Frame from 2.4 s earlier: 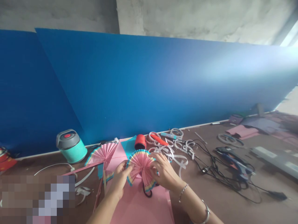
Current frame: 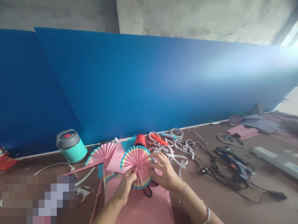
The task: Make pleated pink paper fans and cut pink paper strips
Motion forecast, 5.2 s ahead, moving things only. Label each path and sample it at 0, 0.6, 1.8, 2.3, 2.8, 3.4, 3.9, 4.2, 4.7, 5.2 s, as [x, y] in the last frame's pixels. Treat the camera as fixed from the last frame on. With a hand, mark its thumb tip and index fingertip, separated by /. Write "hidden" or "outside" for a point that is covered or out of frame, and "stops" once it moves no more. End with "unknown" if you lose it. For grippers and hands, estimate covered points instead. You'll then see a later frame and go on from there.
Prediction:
round pleated pink fan with blue and yellow rim: [138, 166] [138, 166] [139, 168] [139, 169] [137, 166] [139, 166] [145, 165] [146, 169] [151, 194] [154, 199]
left hand: [138, 176]/[144, 170] [139, 175]/[145, 172] [141, 177]/[144, 178] [144, 179]/[144, 183] [140, 174]/[144, 173] [148, 174]/[150, 167] unknown
right hand: [153, 168]/[148, 168] [152, 169]/[149, 171] [152, 169]/[150, 171] [151, 170]/[149, 172] [154, 165]/[150, 162] [150, 164]/[145, 163] [154, 159]/[152, 161] [155, 163]/[149, 159] [152, 165]/[149, 164] [150, 175]/[151, 175]

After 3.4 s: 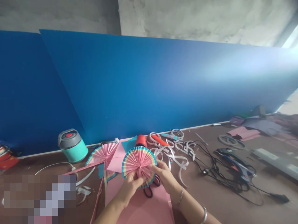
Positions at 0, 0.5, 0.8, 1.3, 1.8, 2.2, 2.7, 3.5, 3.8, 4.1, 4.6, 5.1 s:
round pleated pink fan with blue and yellow rim: [139, 167] [146, 166] [147, 169] [152, 195] [154, 200] [152, 195] [153, 197] [153, 197] [152, 194] [150, 186] [147, 184] [147, 182]
right hand: [150, 164]/[146, 163] [154, 160]/[152, 162] [156, 164]/[150, 160] [153, 166]/[149, 165] [150, 175]/[152, 176] [151, 170]/[156, 171] [149, 172]/[154, 171] [148, 172]/[153, 172] [151, 169]/[151, 165] [153, 169]/[147, 168] [151, 174]/[146, 173] [152, 174]/[146, 174]

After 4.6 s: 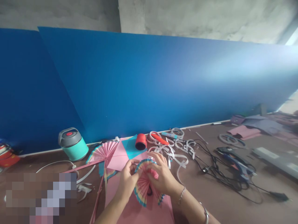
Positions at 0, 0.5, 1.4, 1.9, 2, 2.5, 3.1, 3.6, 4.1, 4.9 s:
round pleated pink fan with blue and yellow rim: [147, 182] [147, 180] [147, 177] [144, 169] [144, 169] [145, 167] [145, 164] [145, 172] [146, 184] [143, 183]
left hand: [145, 167]/[140, 162] [144, 168]/[140, 163] [144, 167]/[139, 162] [137, 162]/[132, 158] [136, 162]/[131, 157] [135, 161]/[133, 156] [133, 159]/[135, 155] [136, 164]/[138, 163] [140, 172]/[142, 161] [134, 162]/[135, 161]
right hand: [151, 172]/[146, 171] [152, 173]/[146, 172] [151, 171]/[147, 173] [154, 168]/[150, 169] [155, 167]/[151, 166] [155, 158]/[154, 160] [156, 156]/[157, 160] [159, 155]/[154, 158] [151, 166]/[151, 165] [151, 164]/[152, 160]

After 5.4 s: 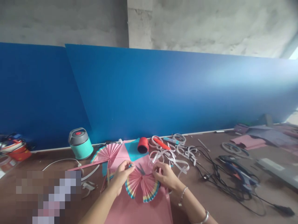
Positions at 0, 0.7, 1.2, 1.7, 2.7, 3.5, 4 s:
white tape strip: hidden [162, 154] [153, 158] [149, 160] [151, 157] stops
left hand: [135, 166]/[134, 165] [132, 170]/[133, 167] [141, 169]/[145, 158] [143, 166]/[145, 169] [136, 160]/[136, 162] stops
right hand: [155, 171]/[154, 173] [160, 161]/[159, 163] [151, 169]/[150, 171] [150, 168]/[148, 172] [156, 165]/[152, 166] stops

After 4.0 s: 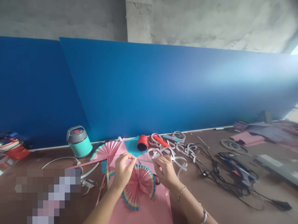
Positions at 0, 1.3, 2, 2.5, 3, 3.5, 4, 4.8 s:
round pleated pink fan with blue and yellow rim: [139, 185] [139, 185] [139, 185] [139, 185] [139, 185] [139, 185] [138, 186] [146, 184]
white tape strip: [151, 154] [153, 155] [153, 154] [152, 153] [171, 165] [153, 158] [155, 155] [153, 156]
left hand: [134, 157]/[135, 160] [135, 159]/[136, 163] [136, 160]/[137, 162] [133, 158]/[134, 160] [125, 153]/[126, 153] [138, 161]/[140, 163] [127, 165]/[125, 156] [136, 174]/[136, 161]
right hand: [155, 162]/[150, 162] [156, 160]/[151, 161] [157, 158]/[152, 160] [155, 161]/[149, 160] [166, 153]/[161, 155] [155, 164]/[151, 155] [159, 156]/[158, 154] [153, 168]/[153, 149]

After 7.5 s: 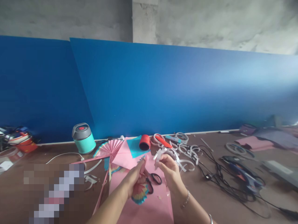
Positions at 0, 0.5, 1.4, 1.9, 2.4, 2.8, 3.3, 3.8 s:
round pleated pink fan with blue and yellow rim: [141, 187] [145, 187] [147, 189] stops
white tape strip: [158, 157] [151, 163] [148, 164] stops
left hand: [145, 156]/[147, 175] [145, 159]/[150, 174] [145, 159]/[156, 169] stops
right hand: [157, 163]/[159, 161] [150, 167]/[153, 166] [148, 170]/[150, 166] stops

